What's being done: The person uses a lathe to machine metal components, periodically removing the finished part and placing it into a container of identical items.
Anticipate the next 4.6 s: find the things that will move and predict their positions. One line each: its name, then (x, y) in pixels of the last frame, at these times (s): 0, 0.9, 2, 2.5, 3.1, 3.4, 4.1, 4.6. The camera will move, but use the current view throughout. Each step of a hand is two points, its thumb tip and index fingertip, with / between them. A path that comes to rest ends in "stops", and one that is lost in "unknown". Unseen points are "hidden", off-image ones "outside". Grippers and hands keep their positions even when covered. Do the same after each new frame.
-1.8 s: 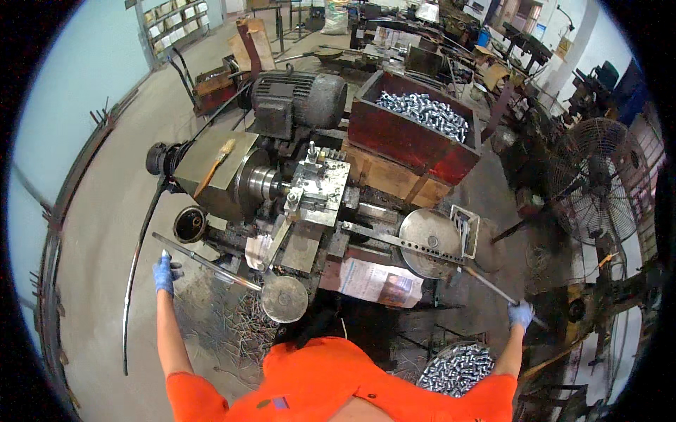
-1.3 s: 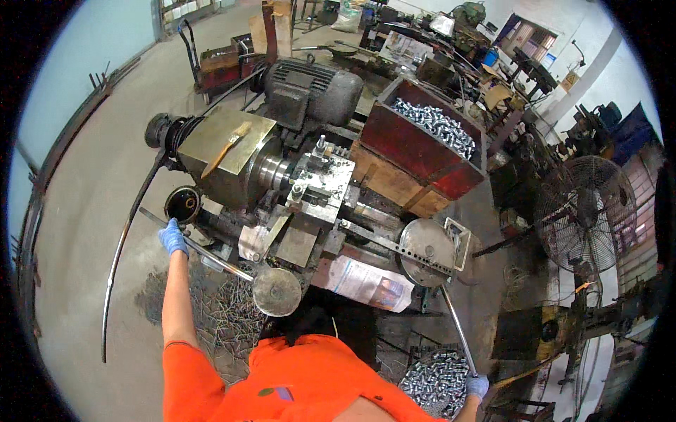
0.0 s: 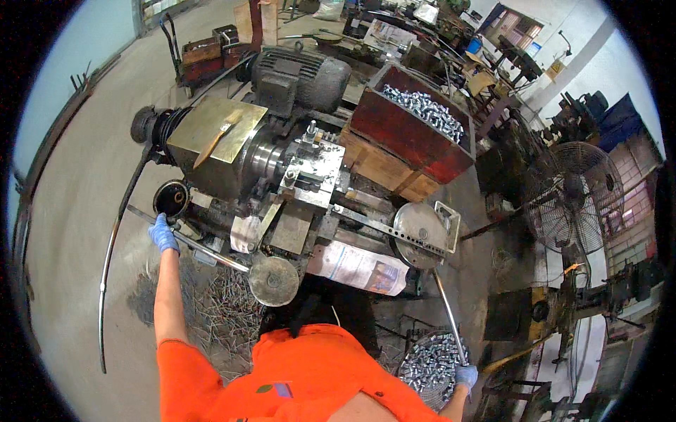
steel feed lever on large disc: (451, 322) (449, 325) (446, 325) (446, 325) (476, 248) stops
left hand: (161, 211)/(165, 215) (168, 213)/(173, 215) (168, 213)/(172, 216) (168, 215)/(173, 217) (168, 221)/(175, 226) (195, 248)/(189, 248) (180, 239)/(175, 239) (252, 209)/(247, 206)
right hand: (460, 367)/(466, 370) (457, 368)/(463, 372) (452, 372)/(457, 377) (445, 348)/(453, 350) (465, 250)/(479, 246) (442, 297)/(449, 299) (435, 311)/(440, 315) (429, 316)/(432, 320)

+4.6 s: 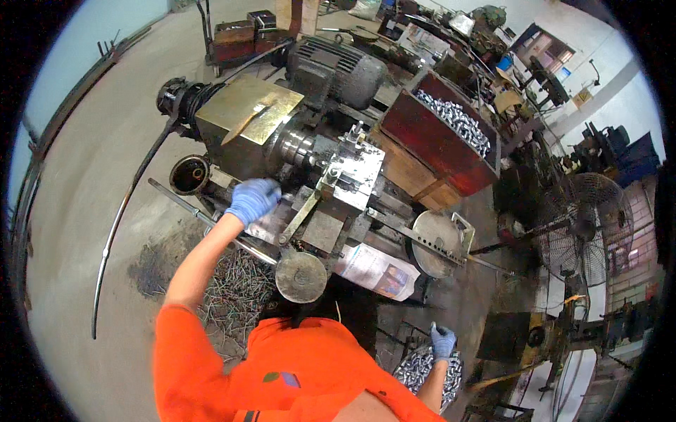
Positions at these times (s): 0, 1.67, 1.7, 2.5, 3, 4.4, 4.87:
long bent clamping lever: (116, 224) (142, 232) (142, 228) (157, 175) (159, 207) stops
wooden-handled brush: (249, 118) (249, 118) (249, 118) (249, 118) (261, 129) (252, 113) (252, 113)
small metal component: (316, 159) (319, 153) (319, 151) (424, 192) (404, 300) (445, 379) hidden
left hand: (278, 198)/(273, 194) (154, 249)/(138, 248) (155, 247)/(138, 243) (176, 206)/(169, 190) (263, 142)/(258, 129) (211, 116)/(208, 103) (161, 123)/(164, 113)
right hand: (433, 324)/(436, 328) (298, 164)/(319, 155) (297, 163)/(319, 155) (413, 189)/(421, 180) (396, 298)/(399, 295) (446, 372)/(444, 379) (419, 339)/(421, 345)

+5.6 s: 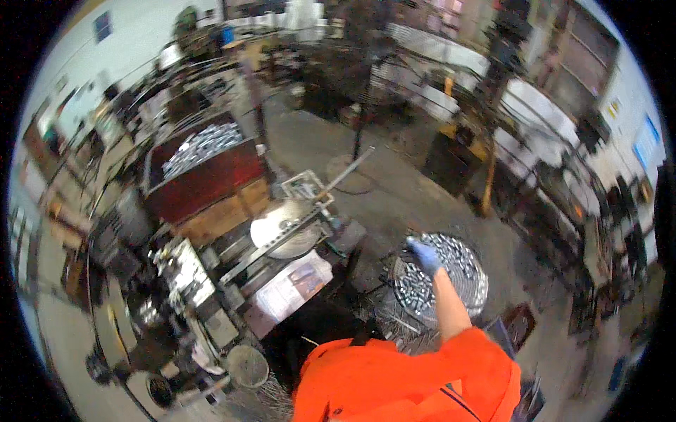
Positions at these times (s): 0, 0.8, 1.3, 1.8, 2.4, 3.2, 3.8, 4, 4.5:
long bent clamping lever: (132, 399) outside outside outside outside stops
steel feed lever on large disc: (349, 169) (349, 169) (349, 169) (349, 169) (349, 169) (346, 175) (385, 185) (392, 218) (401, 229)
small metal component: (411, 241) (164, 308) (162, 304) (162, 308) (162, 308) (162, 308) (162, 308) (162, 308) hidden
left hand: outside outside outside outside outside (207, 401)/(205, 401) (172, 380)/(171, 386) (169, 383)/(169, 388) (167, 384)/(166, 389)
right hand: (409, 241)/(406, 246) (172, 319)/(169, 298) (166, 312)/(167, 291) (141, 306)/(154, 297) (145, 291)/(155, 283) (342, 190)/(344, 179) (363, 202)/(368, 189) (411, 225)/(422, 218) (451, 243)/(458, 241)

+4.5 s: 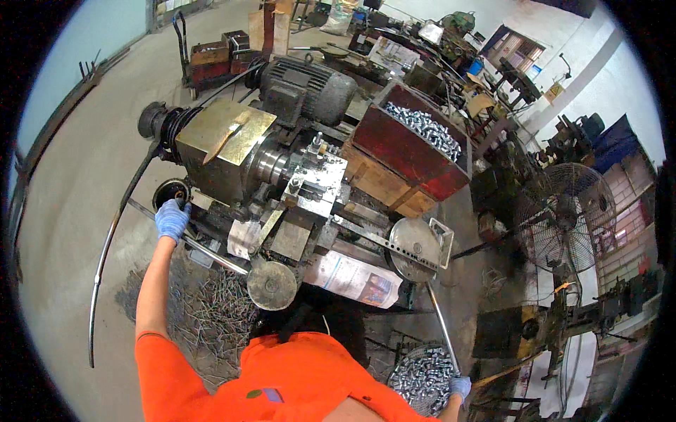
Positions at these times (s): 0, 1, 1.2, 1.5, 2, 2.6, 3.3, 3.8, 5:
steel feed lever on large disc: (445, 332) (441, 333) (440, 334) (438, 336) (436, 337) (435, 337) (435, 341) (438, 337) (471, 271)
left hand: (188, 204)/(179, 204) (188, 204)/(179, 204) (186, 203)/(177, 203) (186, 204)/(177, 202) (184, 203)/(177, 202) (178, 209)/(178, 206) (156, 214)/(163, 227) (156, 213)/(160, 228) (206, 245)/(199, 243)
right hand: (454, 378)/(459, 382) (449, 380)/(455, 383) (447, 382)/(453, 384) (446, 383)/(451, 384) (445, 384)/(449, 386) (442, 387)/(446, 389) (439, 387)/(444, 391) (433, 354)/(443, 354) (419, 327)/(423, 330)

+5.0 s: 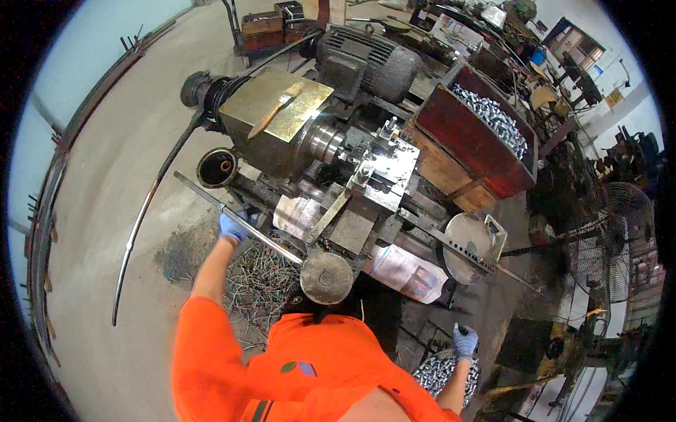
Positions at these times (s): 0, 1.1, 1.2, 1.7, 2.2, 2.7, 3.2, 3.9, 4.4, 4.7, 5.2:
long bent clamping lever: (143, 211) (143, 211) (143, 211) (141, 200) (172, 210) (155, 238) stops
wooden-handled brush: (275, 110) (275, 110) (275, 110) (275, 110) (275, 110) (275, 110) (278, 118) (293, 88) (306, 91) (335, 158) (325, 169)
small metal component: (346, 156) (346, 156) (346, 156) (349, 152) (344, 152) (428, 136) (437, 256) (441, 290) (441, 298) (446, 303) (443, 304)
left hand: (254, 219)/(246, 215) (165, 207)/(162, 200) (137, 207)/(134, 201) (127, 210)/(130, 223) (173, 241)/(163, 251) (232, 150)/(220, 124) (266, 142)/(260, 119) (293, 92)/(290, 91) (305, 96)/(297, 96) (335, 159)/(332, 150) (314, 180)/(315, 166)
right hand: (457, 325)/(460, 329) (416, 208)/(423, 200) (400, 190)/(406, 182) (340, 164)/(353, 156) (324, 165)/(348, 157) (420, 139)/(432, 137) (429, 255)/(437, 248) (432, 284)/(437, 282) (437, 291)/(441, 290) (438, 299)/(442, 296) (435, 297)/(440, 296)

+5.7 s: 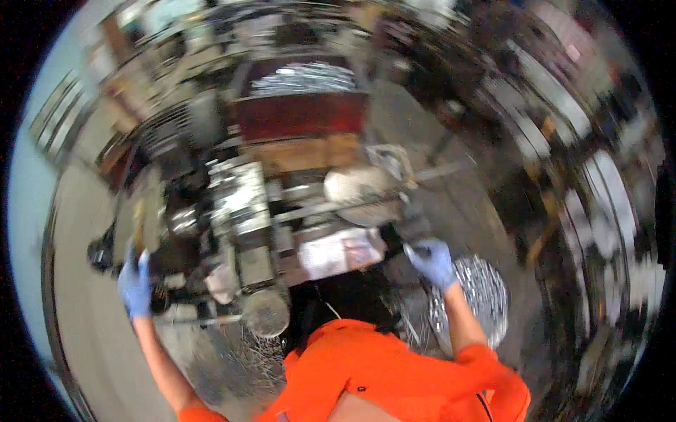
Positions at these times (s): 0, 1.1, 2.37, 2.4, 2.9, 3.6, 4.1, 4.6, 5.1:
long bent clamping lever: (147, 378) (147, 378) (126, 360) (125, 361) (131, 375) (94, 365) (98, 375) stops
steel feed lever on large disc: (441, 171) (441, 171) (441, 171) (441, 171) (441, 171) (441, 171) (441, 171) (434, 175) (461, 191)
small metal component: hidden (431, 283) (200, 218) (195, 215) (183, 221) (188, 218) (202, 219) stops
left hand: (143, 256)/(133, 244) (189, 302)/(184, 295) (160, 381)/(158, 376) (159, 381)/(158, 376) (185, 404)/(182, 407) (136, 396)/(131, 395) (209, 316)/(202, 315) (181, 330)/(176, 329) (162, 303)/(158, 304)
right hand: (409, 250)/(417, 247) (431, 279)/(443, 283) (193, 234)/(203, 215) (190, 234)/(201, 214) (175, 235)/(188, 223) (183, 230)/(200, 221) (290, 213)/(299, 204) (422, 185)/(426, 167) (436, 193)/(446, 188)

